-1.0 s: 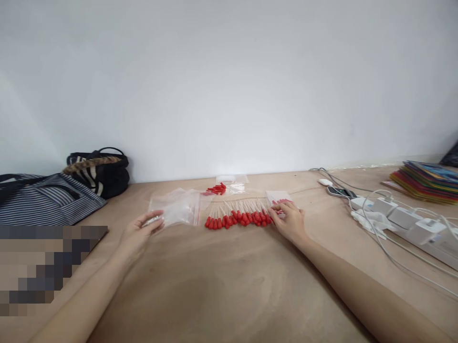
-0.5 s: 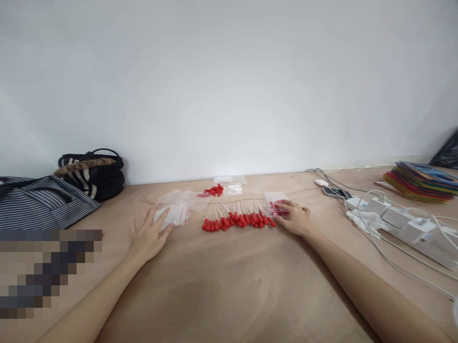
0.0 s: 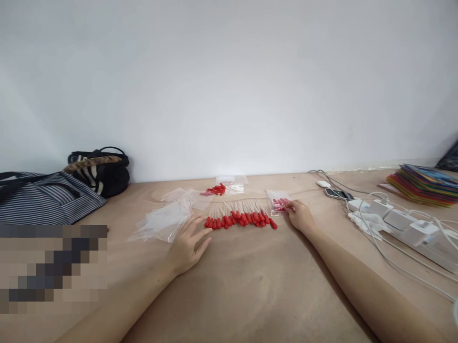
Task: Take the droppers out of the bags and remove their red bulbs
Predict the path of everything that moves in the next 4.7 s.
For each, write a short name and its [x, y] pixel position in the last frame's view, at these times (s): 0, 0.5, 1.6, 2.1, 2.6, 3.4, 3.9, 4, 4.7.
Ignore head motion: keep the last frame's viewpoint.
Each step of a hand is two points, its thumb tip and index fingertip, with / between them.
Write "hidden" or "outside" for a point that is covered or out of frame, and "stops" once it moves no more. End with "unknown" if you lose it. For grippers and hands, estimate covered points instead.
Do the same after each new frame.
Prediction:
clear zip bag for droppers: [279, 203] [274, 204] [216, 274] [217, 272] [209, 275] [197, 279] [218, 278] stops
left hand: [207, 237]/[212, 230] [209, 236]/[215, 228] [245, 264]/[251, 255] [243, 257]/[248, 259] [236, 259]/[240, 258] [226, 264]/[227, 262] [237, 247]/[244, 253] stops
right hand: [288, 208]/[285, 209] [288, 203]/[288, 204] [249, 265]/[246, 266] [256, 261]/[257, 263] [254, 263]/[254, 263] [252, 266]/[252, 261] [249, 258]/[245, 263] [248, 259]/[246, 264] [249, 259]/[250, 266]

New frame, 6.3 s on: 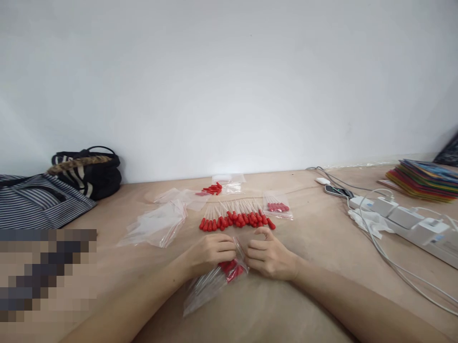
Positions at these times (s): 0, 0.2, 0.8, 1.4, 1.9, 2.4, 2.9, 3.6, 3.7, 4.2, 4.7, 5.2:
clear zip bag for droppers: [216, 278] [219, 272] [222, 267] [224, 263] [223, 262] [225, 263] stops
bunch of red-bulb droppers: hidden hidden hidden hidden hidden [231, 267] [245, 264] [275, 246] [279, 227] [264, 212] stops
left hand: [236, 252]/[233, 260] [230, 265]/[234, 238] [222, 283]/[229, 244] [223, 276]/[230, 244] [223, 278]/[228, 244] [225, 283]/[229, 247] [224, 284]/[229, 248] [225, 284]/[229, 253] stops
right hand: [243, 259]/[244, 263] [250, 257]/[250, 262] [241, 268]/[235, 258] [238, 282]/[239, 262] [236, 276]/[237, 259] [239, 267]/[243, 262] [253, 276]/[250, 261] [282, 256]/[287, 254] [282, 237]/[290, 239] [265, 207]/[269, 215] [277, 214]/[270, 210] [284, 217]/[274, 210]

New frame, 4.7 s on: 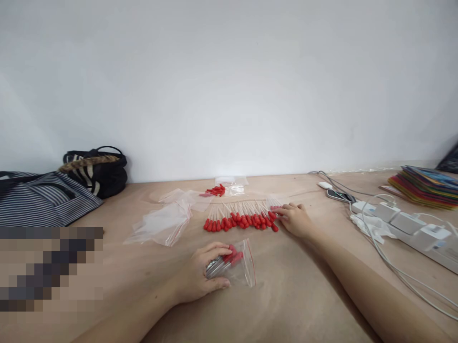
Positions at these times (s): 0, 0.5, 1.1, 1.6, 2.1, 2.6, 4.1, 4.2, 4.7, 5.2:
bunch of red-bulb droppers: hidden hidden hidden hidden hidden [229, 258] [241, 255] [245, 251] [282, 198] [271, 211]
left hand: [230, 285]/[235, 256] [230, 284]/[234, 256] [230, 284]/[235, 256] [230, 284]/[234, 256] [228, 279]/[233, 252] [229, 277]/[232, 247] [230, 278]/[233, 251] stops
right hand: [280, 216]/[272, 212] [287, 220]/[277, 212] [276, 224]/[272, 214] [272, 222]/[267, 218] [243, 261]/[241, 256] [238, 272]/[241, 259] [247, 261]/[245, 256] [252, 254]/[250, 250] [287, 201]/[289, 201] [270, 216]/[269, 213]

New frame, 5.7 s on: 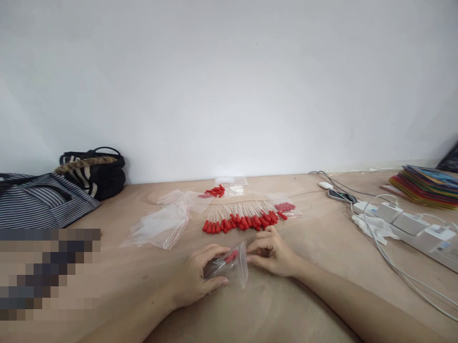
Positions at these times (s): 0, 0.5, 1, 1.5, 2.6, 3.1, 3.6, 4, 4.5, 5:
clear zip bag for droppers: [228, 265] [228, 266] [229, 267] [230, 264] [209, 262] [170, 213] [168, 216] [160, 222] stops
clear zip bag for droppers: [286, 207] [286, 207] [286, 207] [286, 207] [286, 207] [286, 207] [286, 207] [287, 206] [293, 194] [225, 303]
red-bulb dropper: [225, 262] [226, 261] [230, 267] [254, 238] [272, 214] [274, 214] [274, 214] [274, 214] [274, 214] hidden
left hand: [228, 281]/[233, 253] [227, 281]/[231, 251] [229, 282]/[234, 253] [226, 281]/[232, 250] [201, 244]/[195, 248] [175, 210]/[174, 204] [192, 217]/[194, 210] [203, 204]/[200, 203] [204, 242]/[209, 229] [232, 307]/[239, 262]
right hand: [246, 260]/[246, 257] [240, 267]/[243, 265] [238, 266]/[236, 262] [262, 229]/[263, 228] [274, 213]/[273, 217] [275, 210]/[270, 209] [290, 208]/[301, 209] [294, 206]/[296, 212] [299, 196]/[299, 200] [238, 262]/[241, 261]

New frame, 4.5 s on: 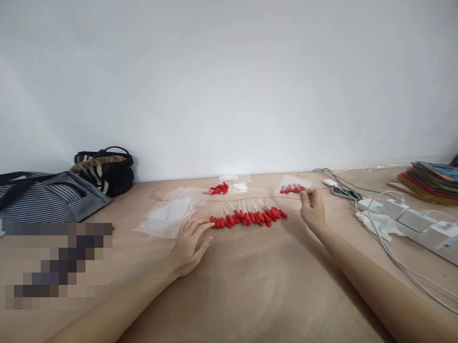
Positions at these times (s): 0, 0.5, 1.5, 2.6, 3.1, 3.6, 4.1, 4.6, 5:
clear zip bag for droppers: [293, 188] [229, 286] [215, 273] [212, 275] [213, 276] [212, 276] [214, 278] [215, 276] [217, 275]
left hand: [209, 236]/[214, 225] [236, 296]/[243, 254] [243, 254]/[241, 233] [242, 253]/[240, 260] [237, 250]/[240, 260] [239, 253]/[236, 260] [230, 250]/[236, 261] [239, 252]/[240, 262] [239, 249]/[241, 260]
right hand: [301, 192]/[302, 197] [241, 255]/[245, 254] [249, 258]/[247, 257] [247, 258]/[249, 264] [246, 261]/[248, 267] [246, 263]/[249, 268] [246, 264]/[245, 268] [247, 259]/[245, 265] [246, 259]/[248, 265]

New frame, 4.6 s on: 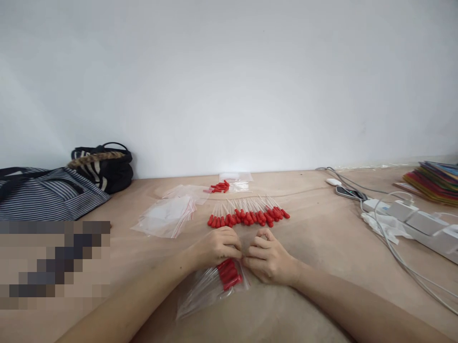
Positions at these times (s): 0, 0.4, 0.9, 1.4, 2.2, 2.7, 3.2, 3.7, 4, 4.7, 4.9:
clear zip bag for droppers: [215, 283] [216, 282] [220, 273] [230, 260] [230, 258] [230, 256] [229, 255] [230, 258] [231, 257] [231, 261] [233, 261]
bunch of red-bulb droppers: hidden hidden hidden hidden hidden hidden hidden [237, 261] [239, 260] [243, 264] [252, 262]
left hand: [240, 252]/[240, 263] [239, 250]/[241, 261] [237, 247]/[239, 257] [226, 280]/[234, 243] [226, 273]/[234, 246] [226, 272]/[235, 253] [226, 272]/[234, 252] [227, 272]/[235, 254] stops
right hand: [247, 261]/[246, 266] [247, 260]/[249, 266] [251, 254]/[255, 262] [261, 257]/[253, 262] [248, 258]/[240, 256] [243, 274]/[237, 250] [241, 271]/[242, 252] [243, 270]/[244, 258] [243, 269]/[246, 260] [243, 276]/[249, 266] [254, 271]/[261, 263]

